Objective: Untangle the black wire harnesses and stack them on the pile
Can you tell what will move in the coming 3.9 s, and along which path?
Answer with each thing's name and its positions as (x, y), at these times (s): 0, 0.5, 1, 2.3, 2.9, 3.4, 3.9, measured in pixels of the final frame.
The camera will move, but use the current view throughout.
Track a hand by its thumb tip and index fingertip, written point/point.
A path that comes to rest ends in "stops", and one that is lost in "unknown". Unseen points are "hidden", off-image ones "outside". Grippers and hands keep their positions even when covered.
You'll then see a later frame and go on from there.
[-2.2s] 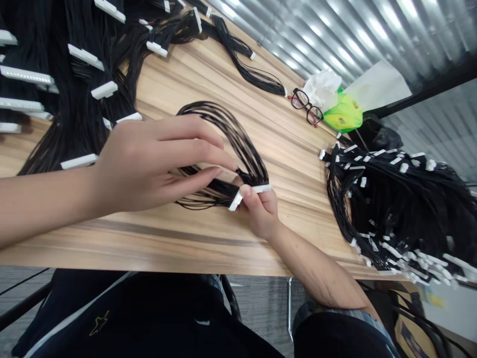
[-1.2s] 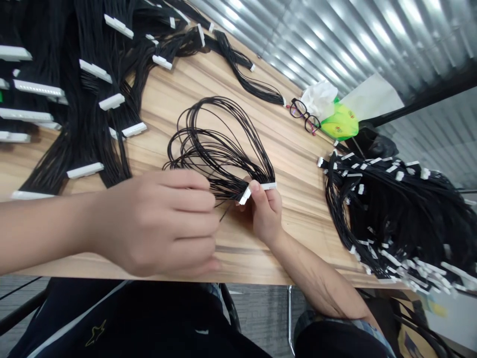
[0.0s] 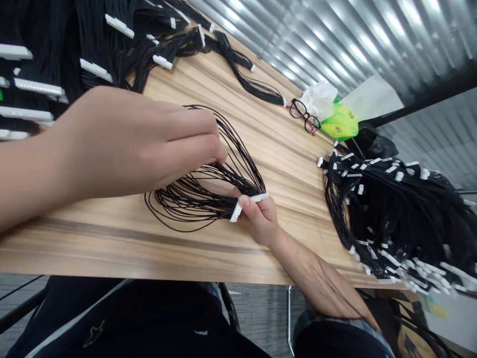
black wire harness with white connectors: (210, 182) (192, 204) (188, 223) (235, 156) (232, 158) (230, 155) (240, 152)
right hand: (237, 198)/(232, 223) (221, 226)/(231, 240) (223, 228)/(224, 246) (254, 188)/(241, 208) (249, 188)/(242, 211) (243, 186)/(230, 205) (257, 168)/(247, 192)

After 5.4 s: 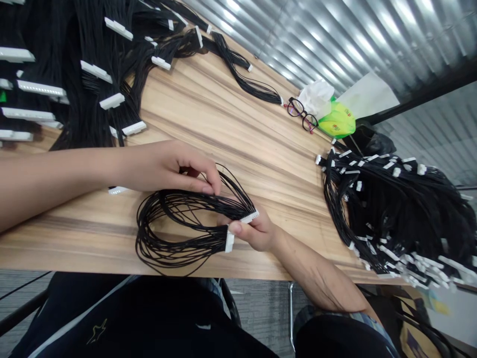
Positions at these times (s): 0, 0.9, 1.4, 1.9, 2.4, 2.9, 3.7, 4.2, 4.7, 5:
black wire harness with white connectors: (194, 219) (187, 225) (183, 230) (187, 226) (230, 157) (230, 159) (227, 157) (229, 155) stops
right hand: (227, 225)/(228, 243) (223, 221)/(229, 239) (222, 222)/(232, 243) (224, 221)/(230, 238) (248, 188)/(233, 209) (247, 188)/(239, 210) (239, 188)/(233, 210) (240, 184)/(237, 207) unknown

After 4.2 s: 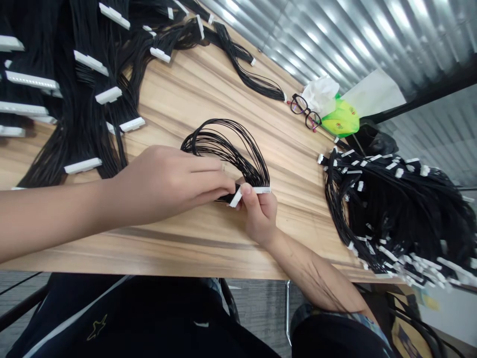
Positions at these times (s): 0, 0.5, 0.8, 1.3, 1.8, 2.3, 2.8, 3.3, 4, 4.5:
left hand: (220, 186)/(227, 190) (222, 240)/(189, 230) (223, 221)/(195, 223) (201, 177)/(233, 184) (229, 193)/(217, 194) (227, 205)/(201, 202) (220, 178)/(218, 179) (223, 190)/(207, 192) (212, 176)/(224, 177) (212, 179)/(230, 183)

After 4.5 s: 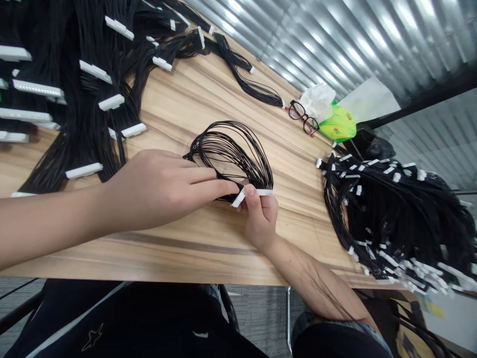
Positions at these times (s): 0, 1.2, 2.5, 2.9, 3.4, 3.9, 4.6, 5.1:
black wire harness with white connectors: (233, 159) (233, 159) (217, 166) (209, 205) (188, 228) (190, 218) (234, 174) (230, 169)
left hand: (211, 184)/(229, 187) (214, 184)/(225, 185) (217, 276)/(189, 256) (173, 238)/(168, 183) (212, 312)/(229, 195) (211, 163)/(227, 160) (222, 193)/(220, 179) (209, 196)/(229, 203)
right hand: (246, 185)/(238, 208) (251, 184)/(239, 205) (247, 181)/(237, 202) (237, 204)/(229, 227) (231, 235)/(232, 250) (239, 215)/(232, 236) (254, 199)/(235, 220) (252, 198)/(235, 217)

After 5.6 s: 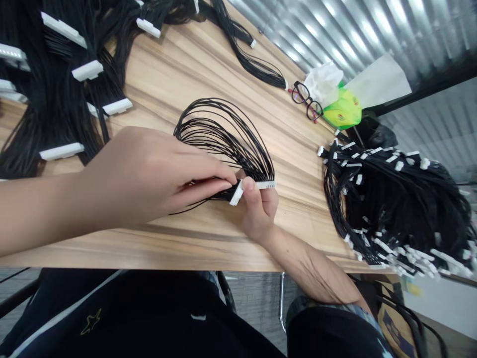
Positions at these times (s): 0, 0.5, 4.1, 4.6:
black wire harness with white connectors: (225, 147) (230, 146) (210, 167) (369, 92)
left hand: (217, 180)/(225, 180) (222, 213)/(181, 207) unknown
right hand: (245, 181)/(231, 203) (244, 171)/(235, 195) (233, 172)/(221, 200) (413, 149)/(355, 162)

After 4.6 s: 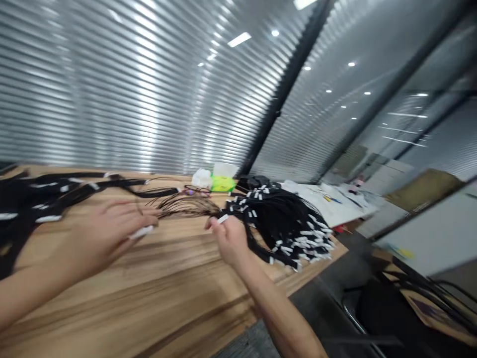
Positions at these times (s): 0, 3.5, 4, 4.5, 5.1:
black wire harness with white connectors: (183, 207) (125, 220) (112, 263) (89, 267) (94, 274)
left hand: (140, 230)/(156, 226) (101, 234)/(113, 236) unknown
right hand: (209, 218)/(207, 230) (138, 255)/(125, 281) (113, 276)/(88, 353) (108, 298)/(101, 346) (118, 296)/(114, 343)

